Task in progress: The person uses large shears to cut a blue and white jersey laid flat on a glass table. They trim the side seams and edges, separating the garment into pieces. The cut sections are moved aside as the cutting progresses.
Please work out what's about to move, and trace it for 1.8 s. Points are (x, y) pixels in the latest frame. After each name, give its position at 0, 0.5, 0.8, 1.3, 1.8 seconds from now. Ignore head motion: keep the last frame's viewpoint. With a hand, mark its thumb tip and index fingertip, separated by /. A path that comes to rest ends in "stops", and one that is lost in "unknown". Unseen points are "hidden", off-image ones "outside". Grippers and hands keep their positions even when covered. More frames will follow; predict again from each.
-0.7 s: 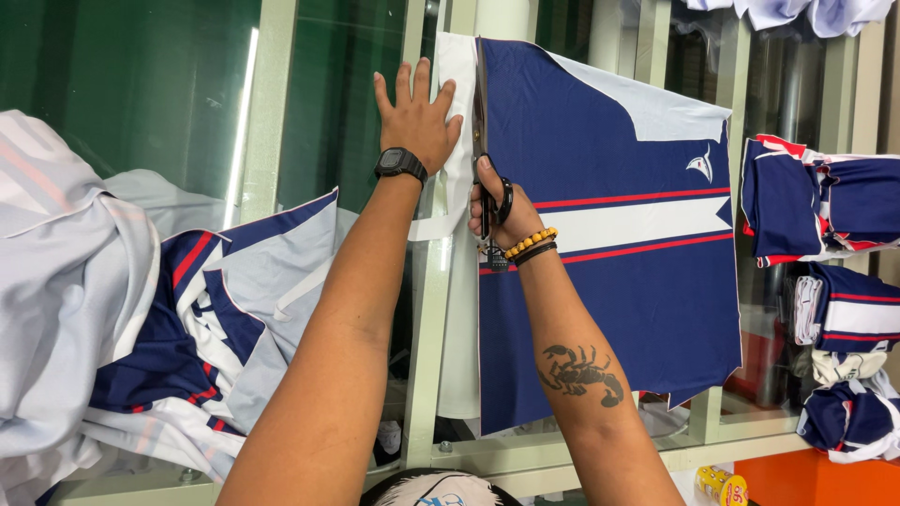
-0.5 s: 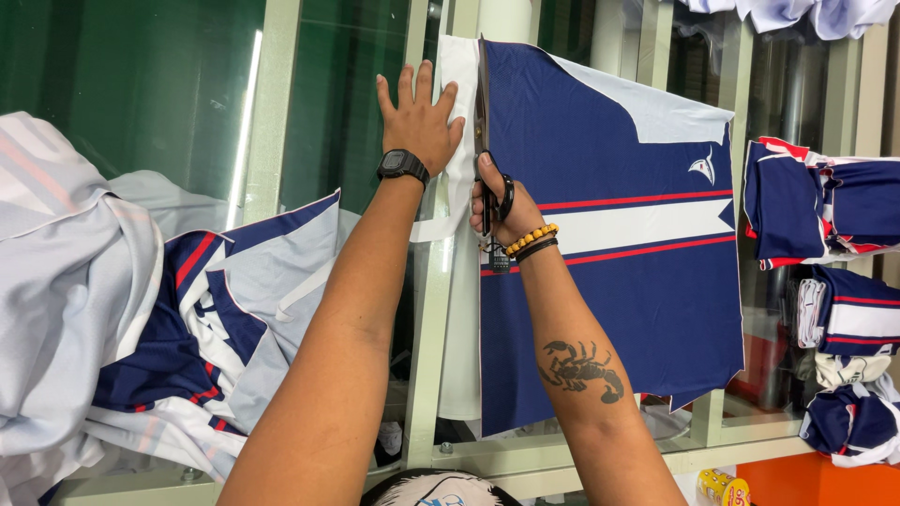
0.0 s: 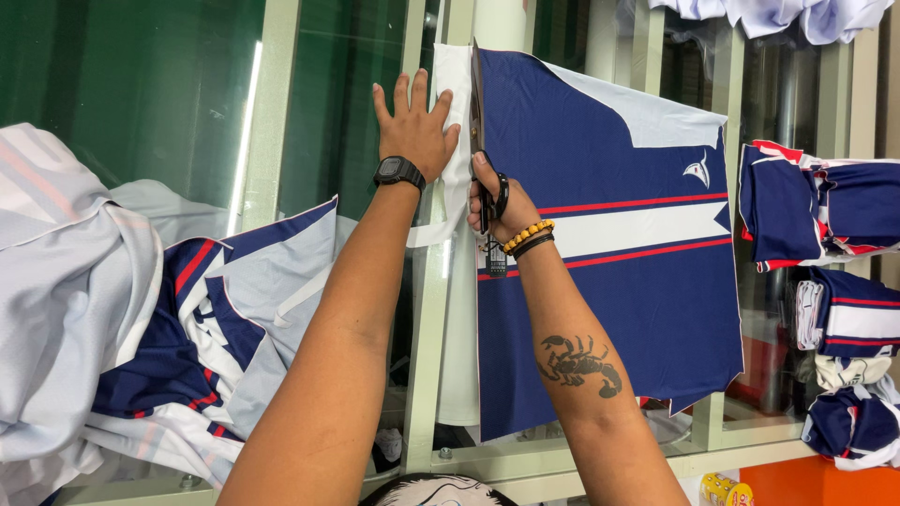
large black-handled shears: (480, 150) (485, 159) (539, 351) (590, 444) (762, 420)
white fabric strip: (454, 162) (457, 163) (434, 190) (434, 446) hidden
left hand: (464, 119)/(453, 75) (466, 118)/(456, 75) (456, 235)/(425, 184) (413, 491)/(413, 482) (418, 493)/(408, 481)
right hand: (476, 149)/(473, 190) (482, 153)/(473, 192) (522, 392)/(518, 395) (554, 483)/(557, 487) (723, 418)/(733, 446)

